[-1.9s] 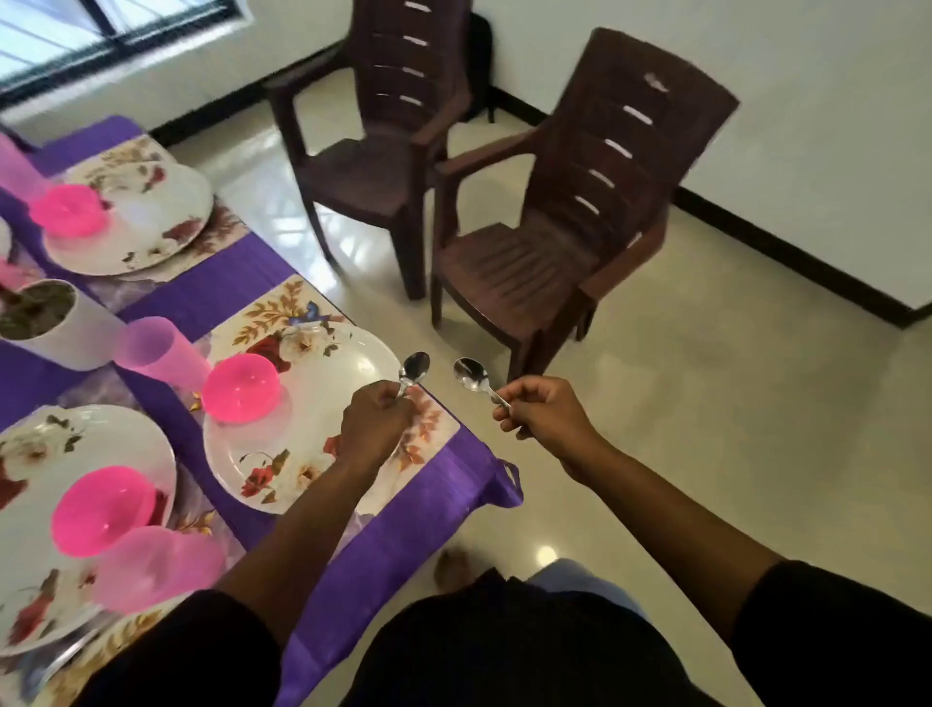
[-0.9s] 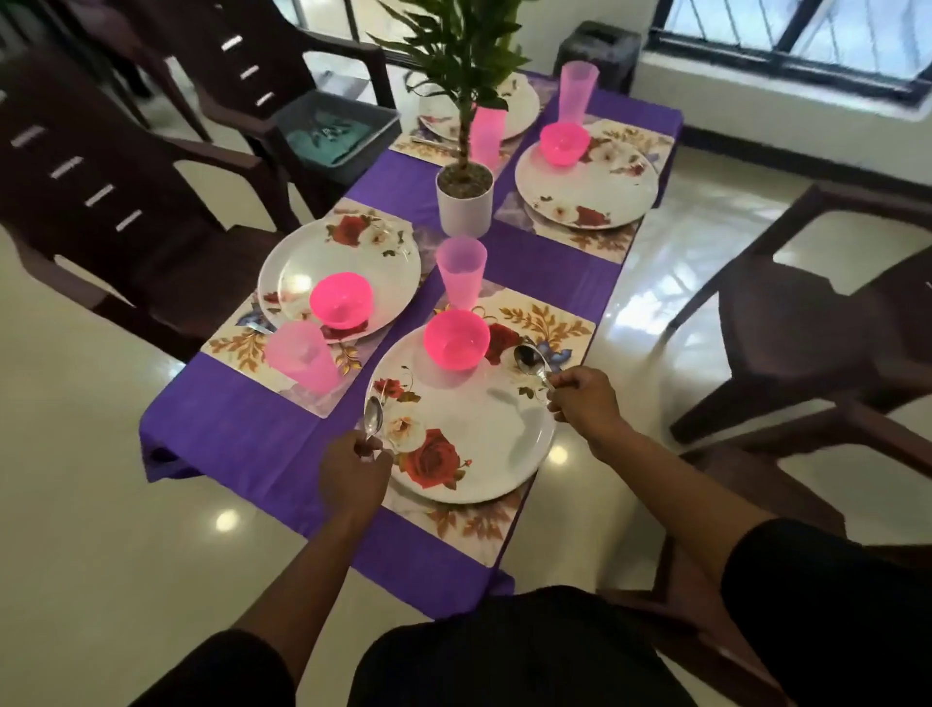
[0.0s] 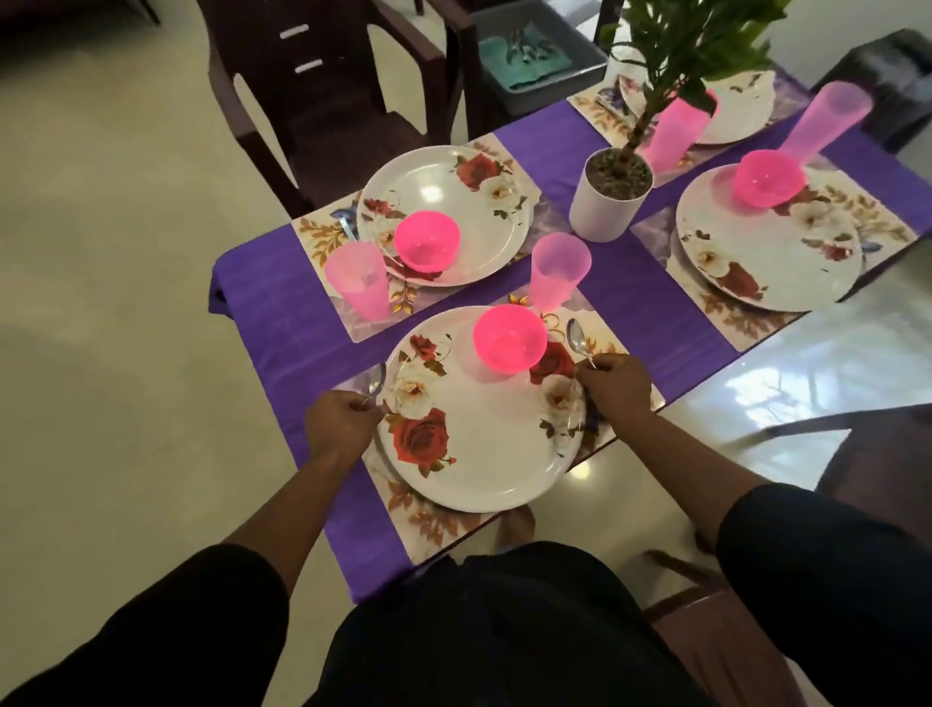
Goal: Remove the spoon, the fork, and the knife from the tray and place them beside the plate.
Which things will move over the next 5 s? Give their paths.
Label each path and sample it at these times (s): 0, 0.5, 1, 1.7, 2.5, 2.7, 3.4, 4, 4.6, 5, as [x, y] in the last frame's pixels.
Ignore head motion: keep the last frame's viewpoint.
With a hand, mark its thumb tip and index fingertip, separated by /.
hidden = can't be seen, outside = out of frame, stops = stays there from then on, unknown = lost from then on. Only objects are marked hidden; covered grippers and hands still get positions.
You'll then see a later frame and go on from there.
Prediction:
metal spoon: [585, 351] [580, 346] [563, 346] stops
metal spoon: [371, 391] [357, 385] [425, 417] [436, 415] [478, 412] [520, 415] [727, 295] [876, 222] [863, 190] [830, 196]
left hand: [381, 409]/[377, 413] [375, 400]/[363, 401] [420, 422]/[415, 420] [431, 419]/[442, 435] [461, 419]/[480, 429] [526, 411]/[536, 415] [715, 313]/[723, 313] [703, 291]/[693, 286] [684, 269]/[684, 278] [688, 273]/[694, 270]
right hand: [576, 367]/[578, 375] [590, 360]/[583, 356] [574, 351]/[573, 354] [585, 358]/[575, 349] [600, 352]/[588, 341] [613, 354]/[605, 342] [739, 324]/[734, 318] [875, 249]/[869, 238] [877, 204]/[862, 204] [841, 209]/[838, 209]

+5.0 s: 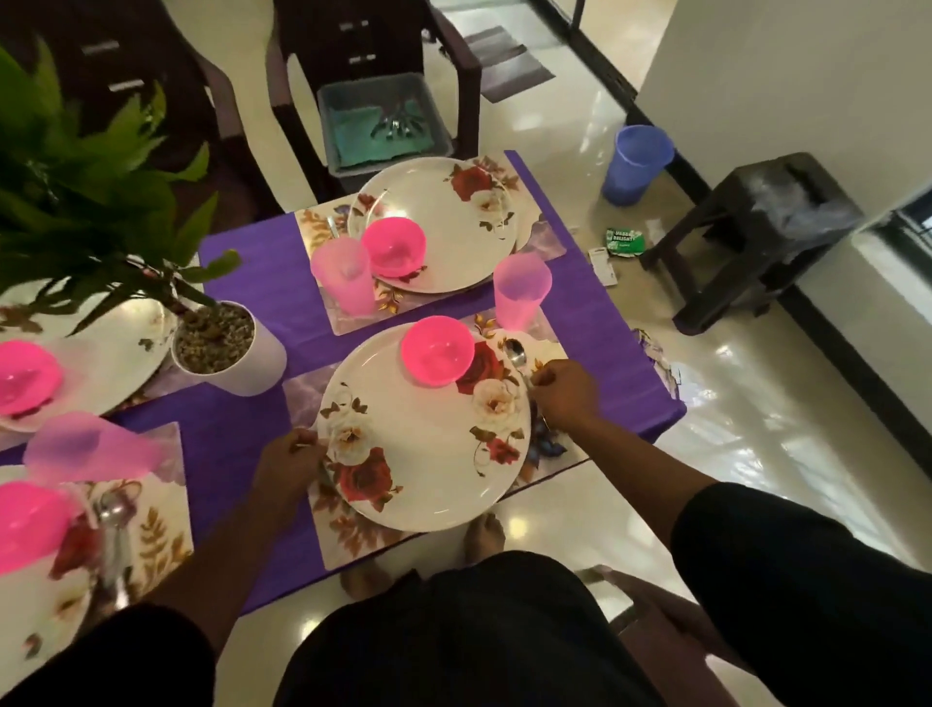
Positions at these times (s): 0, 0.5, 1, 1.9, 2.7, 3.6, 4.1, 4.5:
left hand: [325, 448]/[328, 446] [325, 444]/[328, 441] [315, 441]/[301, 435] [631, 331]/[645, 327] [770, 184]/[793, 174] [549, 56]/[553, 52] [456, 52]/[459, 44] [415, 60]/[414, 65]
right hand: [538, 392]/[535, 390] [532, 392]/[536, 392] [547, 378]/[544, 381] [664, 308]/[658, 310] [816, 176]/[807, 182] [578, 52]/[573, 55] [465, 38]/[462, 45] [421, 60]/[417, 69]

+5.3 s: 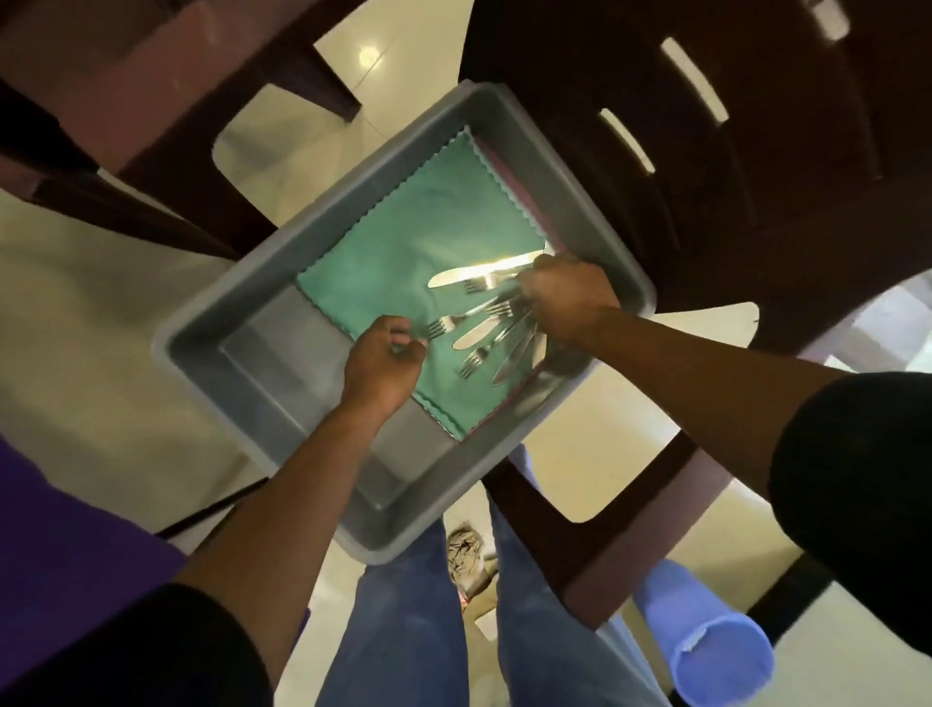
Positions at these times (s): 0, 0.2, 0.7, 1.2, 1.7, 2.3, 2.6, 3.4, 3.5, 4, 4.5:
metal fork: [492, 346] [492, 346] [492, 346] [492, 346] [492, 346] hidden hidden [313, 425] [262, 482] outside outside
metal fork: [495, 280] [495, 280] [495, 280] [495, 280] [495, 280] [416, 368] [402, 377] [326, 423] [273, 476] outside outside
metal fork: hidden hidden [456, 319] [426, 312] [416, 372] [411, 370] [399, 381] [318, 430] [261, 488] outside outside
metal fork: [473, 312] [472, 310] [396, 364] [404, 376] [413, 377] [410, 373] [397, 383] [331, 418] [284, 463] outside outside
left hand: [420, 343]/[414, 329] [411, 327]/[402, 312] [374, 331]/[387, 319] [353, 327]/[388, 325] [390, 338]/[404, 326] [366, 304]/[399, 312] [366, 336]/[375, 328] [202, 394]/[286, 374] [137, 448]/[215, 420] outside outside
right hand: [540, 303]/[530, 289] [535, 295]/[528, 291] [471, 325]/[464, 317] [437, 331]/[439, 323] [519, 285]/[511, 280] [414, 377]/[418, 372] [464, 362]/[459, 353] [343, 451]/[340, 444] [304, 498]/[301, 479] outside outside

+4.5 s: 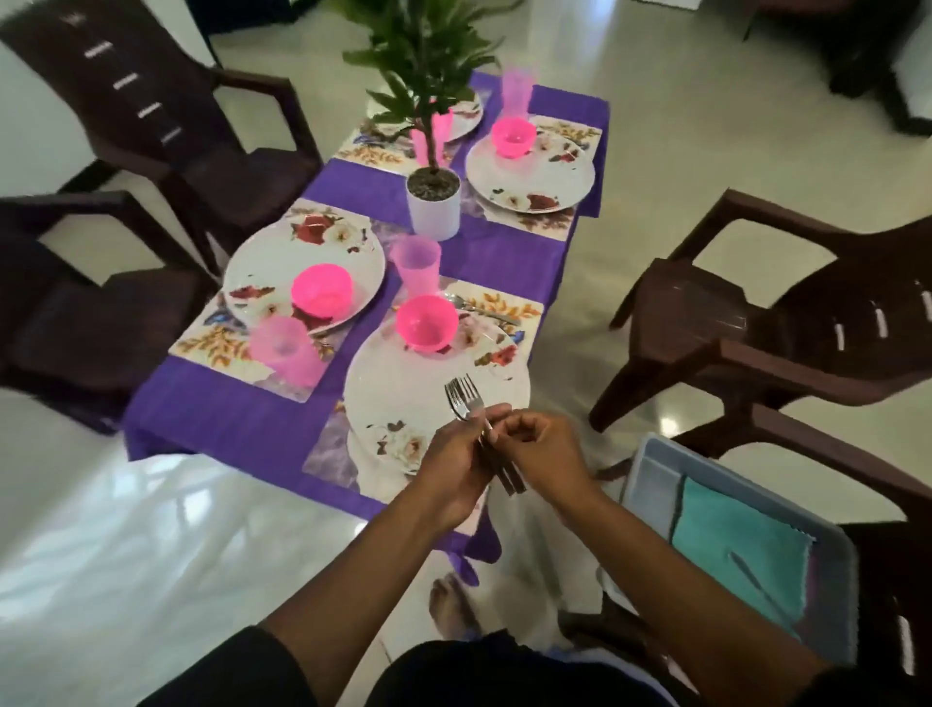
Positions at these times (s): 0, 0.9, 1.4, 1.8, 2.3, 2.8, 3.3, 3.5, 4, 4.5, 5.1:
metal fork: [486, 430] [385, 486] [387, 484] [399, 482] [395, 480] [395, 480] [395, 480] [395, 480] [395, 480] hidden hidden
metal fork: [482, 431] [346, 503] [351, 490] [359, 487] [333, 502] [401, 353] [494, 248] [513, 216] [539, 213] [525, 205] [523, 215]
metal fork: [479, 433] [346, 506] [348, 497] [355, 496] [328, 509] [396, 362] [487, 268] [502, 254] [515, 238] [501, 213] [496, 220]
metal fork: [476, 434] [343, 507] [345, 499] [352, 498] [325, 511] [392, 366] [485, 269] [499, 257] [514, 241] [500, 213] [495, 221]
left hand: [478, 412]/[508, 415] [384, 484]/[365, 494] [391, 487]/[370, 503] [392, 474]/[376, 495] [359, 484]/[358, 498] [389, 339]/[407, 325] [485, 244]/[492, 239] [491, 236]/[501, 228] [533, 220]/[532, 230] [525, 214]/[526, 207] [519, 222]/[520, 218]
right hand: [493, 434]/[492, 437] [416, 457]/[416, 456] [471, 431]/[446, 385] [472, 430]/[447, 386] [463, 420]/[447, 384] [427, 334]/[430, 346] [504, 266]/[505, 260] [521, 242]/[524, 235] [545, 217]/[548, 219] [552, 179]/[537, 172] [560, 190]/[527, 173]

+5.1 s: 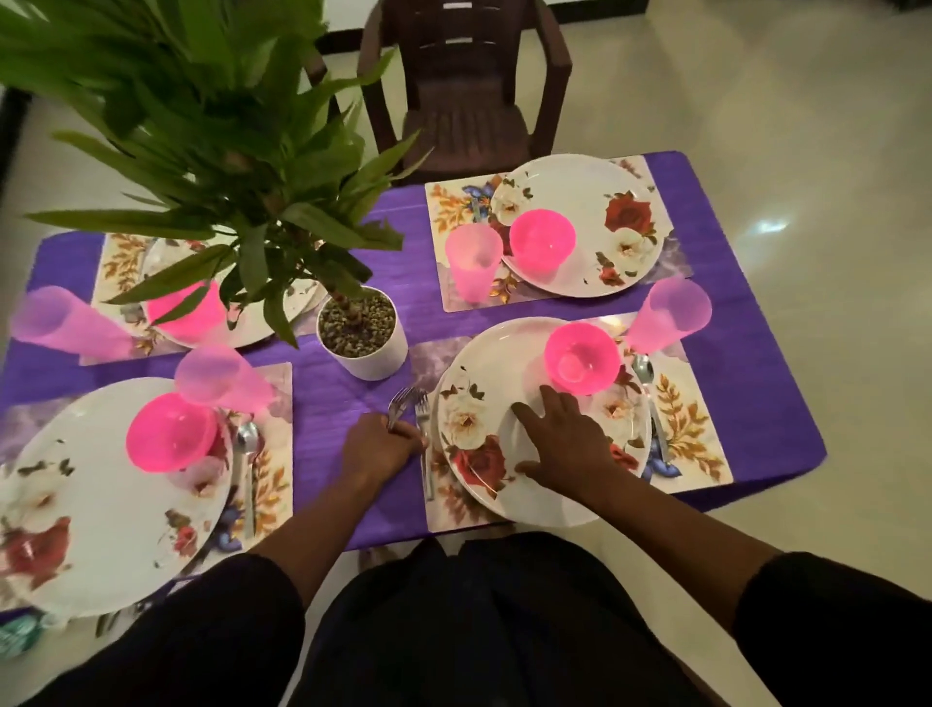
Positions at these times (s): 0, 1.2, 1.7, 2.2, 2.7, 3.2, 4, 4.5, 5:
metal fork: [396, 414] [399, 421] [385, 424] [522, 374] [734, 267] [860, 242] [824, 241] [770, 173] [651, 147]
metal fork: [393, 414] [395, 420] [382, 422] [513, 371] [666, 288] [770, 310] [782, 294] [719, 278] [656, 287]
left hand: [424, 443]/[423, 442] [432, 443]/[422, 447] [385, 418]/[419, 424] [526, 346]/[557, 346] [670, 258]/[697, 259] [781, 293]/[803, 300] [790, 276]/[792, 277] [731, 256]/[724, 267] [657, 263]/[654, 268]
right hand: [518, 472]/[521, 407] [518, 465]/[518, 403] [514, 433]/[512, 408] [530, 389]/[528, 392] [711, 296]/[714, 296] [832, 268]/[822, 264] [827, 256]/[819, 259] [755, 193]/[762, 197] [645, 169]/[645, 170]

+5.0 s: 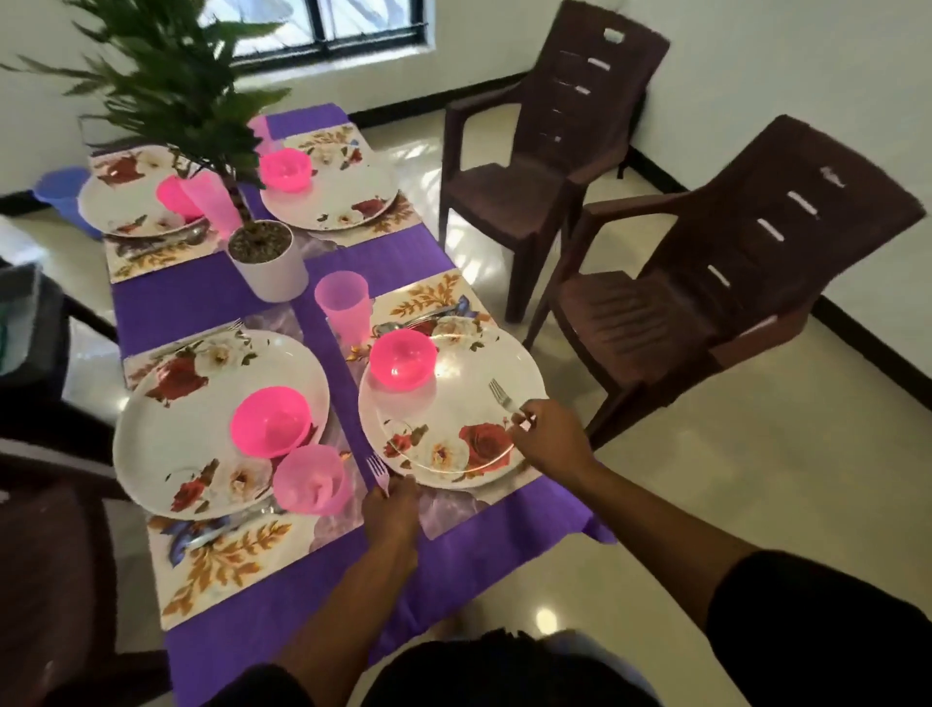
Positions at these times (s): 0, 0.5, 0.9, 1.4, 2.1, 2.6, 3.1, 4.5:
metal fork: [514, 410] [512, 326] [502, 316] [492, 412] [491, 484] stops
metal fork: [384, 487] [382, 483] [378, 477] [405, 489] [420, 505] [414, 512] [412, 512] [469, 394]
left hand: [414, 480]/[417, 484] [405, 469]/[408, 479] [404, 463]/[402, 473] [419, 477]/[437, 485] [447, 499]/[449, 501] [447, 505]/[448, 513] [437, 503]/[439, 513] [492, 383]/[452, 394]
right hand: [511, 426]/[515, 429] [512, 343]/[517, 338] [510, 338]/[515, 333] [505, 416]/[490, 410] [534, 482]/[523, 481] [543, 477]/[536, 470] [571, 460]/[550, 455] [444, 307]/[445, 305]

